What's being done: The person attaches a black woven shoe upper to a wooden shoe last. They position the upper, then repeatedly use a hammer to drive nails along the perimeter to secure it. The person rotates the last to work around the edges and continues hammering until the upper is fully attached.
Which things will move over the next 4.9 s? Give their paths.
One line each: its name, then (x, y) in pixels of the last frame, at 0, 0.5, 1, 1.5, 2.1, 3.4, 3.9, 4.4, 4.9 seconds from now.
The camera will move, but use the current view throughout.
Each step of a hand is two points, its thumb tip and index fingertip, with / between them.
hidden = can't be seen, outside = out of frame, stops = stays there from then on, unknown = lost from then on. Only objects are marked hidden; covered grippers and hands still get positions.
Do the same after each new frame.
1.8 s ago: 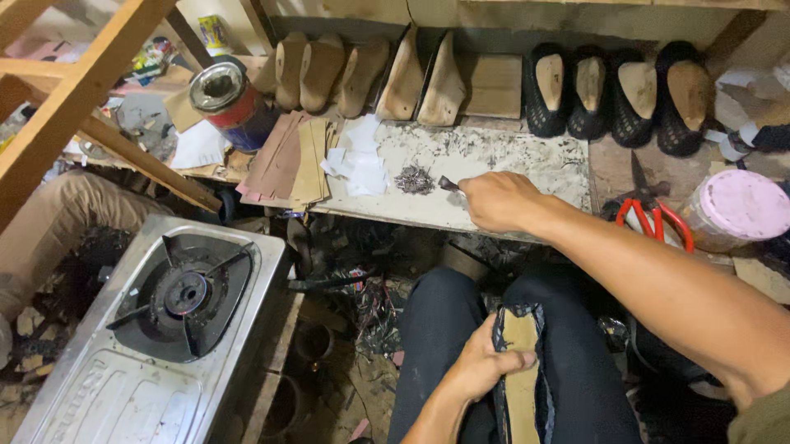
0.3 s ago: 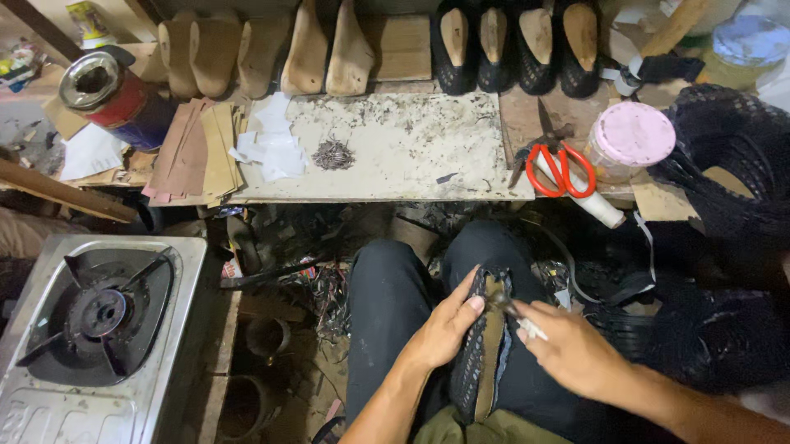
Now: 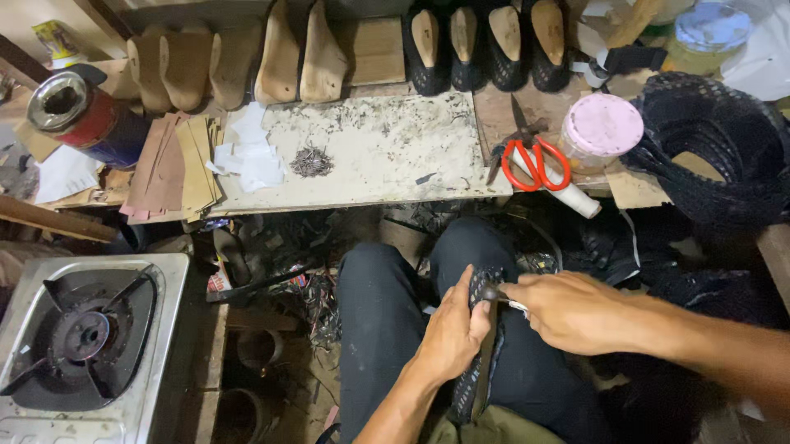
wooden last with black woven upper: (479, 345) (475, 345) (474, 345) (478, 347) (485, 351) (486, 356) (488, 359) (476, 358) (466, 359)
pincers with white-wrapped handles: (512, 303) (518, 312) (508, 317) (515, 321) (522, 321) (519, 332) (522, 335) (504, 342) (496, 396)
left hand: (483, 307)/(464, 268) (477, 300)/(466, 267) (475, 289)/(472, 260) (483, 298)/(476, 263) (493, 304)/(475, 265) (489, 297)/(492, 270) (491, 301)/(491, 275) (482, 286)/(488, 279) (455, 296)/(464, 282)
right hand: (530, 316)/(504, 289) (524, 332)/(504, 296) (521, 336)/(503, 282) (525, 343)/(512, 288) (533, 346)/(519, 293) (519, 355)/(520, 301) (516, 352)/(511, 313) (501, 358)/(506, 308) (493, 410)/(490, 360)

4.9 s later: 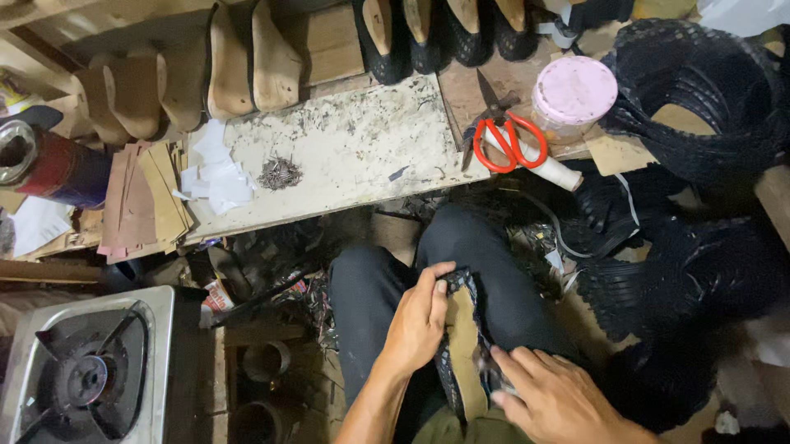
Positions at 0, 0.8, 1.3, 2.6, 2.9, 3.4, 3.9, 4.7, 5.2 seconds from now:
wooden last with black woven upper: (463, 345) (456, 341) (450, 330) (455, 331) (451, 328) (452, 323) (442, 324) (462, 342) (480, 345)
pincers with white-wrapped handles: (496, 380) (495, 374) (495, 374) (495, 374) (495, 374) (495, 374) (495, 374) (528, 345) (548, 344)
hammer with white-wrapped handle: (531, 159) (531, 159) (531, 159) (488, 283) (477, 297) (495, 265) (492, 120) (510, 137) (510, 137)
red-handled scissors: (501, 125) (501, 125) (440, 101) (432, 92) stops
left hand: (443, 283)/(452, 267) (433, 279)/(441, 271) (429, 274)/(438, 262) (398, 250)/(443, 238) (393, 249)/(440, 235) (390, 249)/(435, 233) (430, 256)/(418, 251) (470, 327)/(453, 285) (489, 348)/(471, 299)
right hand: (497, 392)/(489, 341) (509, 210)/(499, 185) (444, 165)/(433, 146) (496, 311)/(499, 290) (474, 310)/(478, 298) (492, 282)/(501, 264) (500, 154)/(495, 126) (531, 366)/(511, 357) (555, 361)/(527, 341)

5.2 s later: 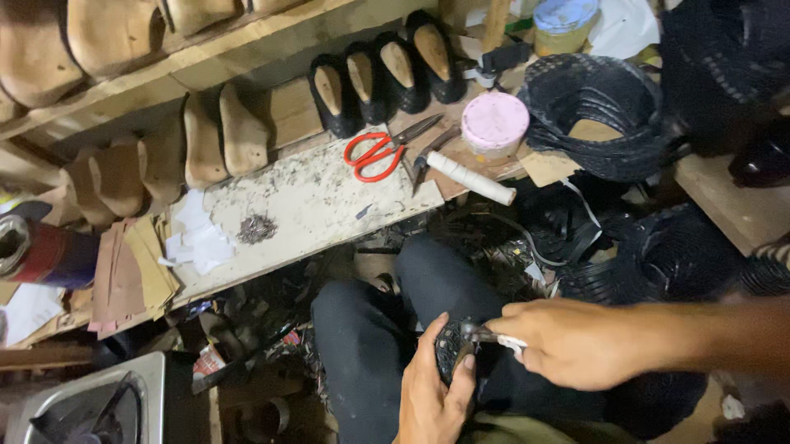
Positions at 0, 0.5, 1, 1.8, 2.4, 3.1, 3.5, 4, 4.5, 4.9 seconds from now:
wooden last with black woven upper: (457, 358) (377, 326) (349, 322) (378, 325) (384, 322) (383, 321) (384, 325) (387, 328) stops
pincers with white-wrapped handles: (506, 340) (421, 320) (378, 327) (416, 322) (423, 331) (415, 355) (428, 359) (422, 372) (435, 386) (431, 378)
left hand: (466, 359)/(443, 315) (384, 329)/(351, 286) (325, 315)/(339, 288) (371, 334)/(361, 291) (369, 330)/(355, 299) (362, 343)/(354, 307) (379, 367)/(361, 320) (373, 364)/(361, 329) (388, 382)/(371, 344) (377, 379)/(367, 344)
right hand: (522, 358)/(496, 345) (452, 330)/(403, 284) (399, 324)/(362, 285) (448, 323)/(395, 289) (438, 344)/(418, 330) (434, 365)/(396, 320) (452, 365)/(405, 325) (444, 389)/(407, 339) (449, 403)/(442, 406) (438, 393)/(430, 385)

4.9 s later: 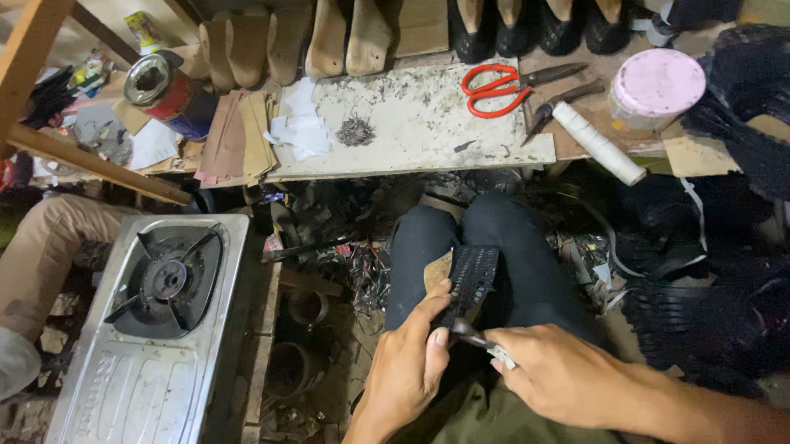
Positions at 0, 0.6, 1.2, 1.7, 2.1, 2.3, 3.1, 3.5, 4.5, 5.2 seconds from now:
wooden last with black woven upper: (462, 290) (463, 292) (459, 291) (456, 294) (441, 333) (454, 321) (477, 316) (483, 313) stops
pincers with white-wrapped handles: (494, 350) (492, 358) (478, 353) (500, 348) (504, 373) stops
hammer with white-wrapped handle: (588, 137) (588, 137) (588, 137) (588, 137) (588, 137) (588, 137) (537, 306) (678, 289) (541, 287) (537, 291)
left hand: (441, 330)/(440, 294) (439, 332)/(438, 297) (433, 326)/(435, 299) (412, 320)/(415, 288) (400, 319)/(414, 301) (422, 270)/(421, 259) (482, 237)/(489, 243) (472, 222)/(497, 245) (464, 215)/(502, 249) (461, 215)/(498, 247)
right hand: (494, 367)/(487, 355) (488, 374)/(482, 374) (477, 365)/(487, 363) (467, 354)/(457, 338) (502, 365)/(492, 343) (551, 217)/(560, 198) (527, 324)/(533, 297) (629, 323)/(620, 298) (556, 313)/(571, 317) (546, 322)/(551, 302)

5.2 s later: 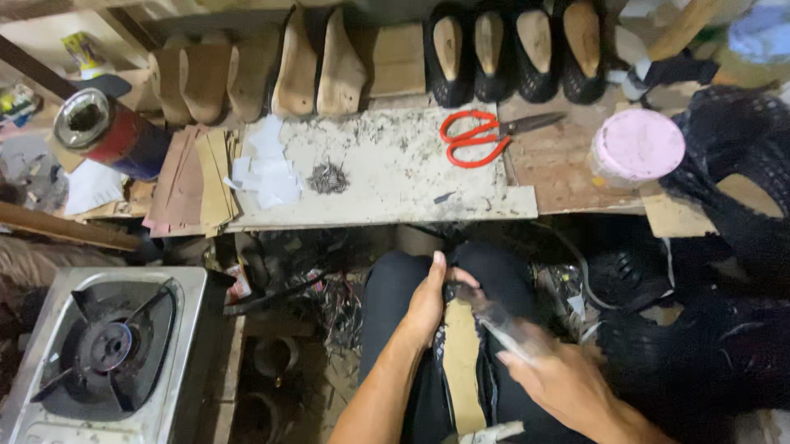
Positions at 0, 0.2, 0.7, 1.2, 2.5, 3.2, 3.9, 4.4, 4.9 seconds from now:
wooden last with black woven upper: (462, 358) (464, 362) (465, 349) (436, 346) (490, 347) (475, 396) (493, 405) (512, 428) (523, 442)
hammer with white-wrapped handle: (516, 342) (592, 401) (552, 202) (560, 192) stops
left hand: (436, 253)/(473, 286) (442, 257)/(475, 288) (450, 255)/(471, 275) (405, 285)/(414, 270) (378, 266)/(410, 244) (430, 305)/(460, 304) (492, 425)/(467, 322) outside/(493, 348) (489, 397)/(516, 367)
right hand: (525, 369)/(529, 345) (558, 390)/(550, 374) (547, 231)/(560, 197) (495, 391)/(486, 357) (533, 391)/(513, 345) outside/(503, 415) (499, 405)/(480, 328) (538, 418)/(514, 379) (549, 438)/(532, 400)

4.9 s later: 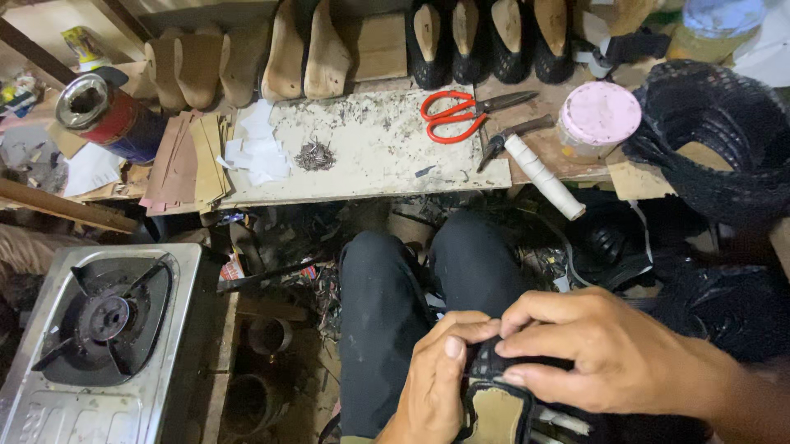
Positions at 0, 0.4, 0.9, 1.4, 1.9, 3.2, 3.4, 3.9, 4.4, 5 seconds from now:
wooden last with black woven upper: (496, 388) (495, 379) (478, 371) (477, 366) (452, 355) (478, 376) (466, 368) (476, 361) (481, 369) (465, 370)
pincers with white-wrapped handles: (555, 424) (555, 424) (555, 424) (555, 424) (555, 424) (570, 357) (526, 348) (535, 373) (559, 382) (503, 343)
left hand: (464, 347)/(492, 326) (513, 398)/(486, 306) (491, 398)/(453, 297) (477, 385)/(458, 302) (449, 324)/(427, 271) (483, 356)/(446, 281) (469, 342)/(435, 273) (477, 359)/(445, 281) (486, 356)/(449, 281) (461, 331)/(433, 273)
right hand: (520, 383)/(504, 351) (521, 372)/(504, 334) (491, 388)/(468, 316) (486, 378)/(463, 324) (485, 349)/(481, 312) (531, 370)/(540, 383) (497, 358)/(503, 375) (519, 389)/(512, 382) (531, 386)/(532, 388) (501, 357)/(508, 353)

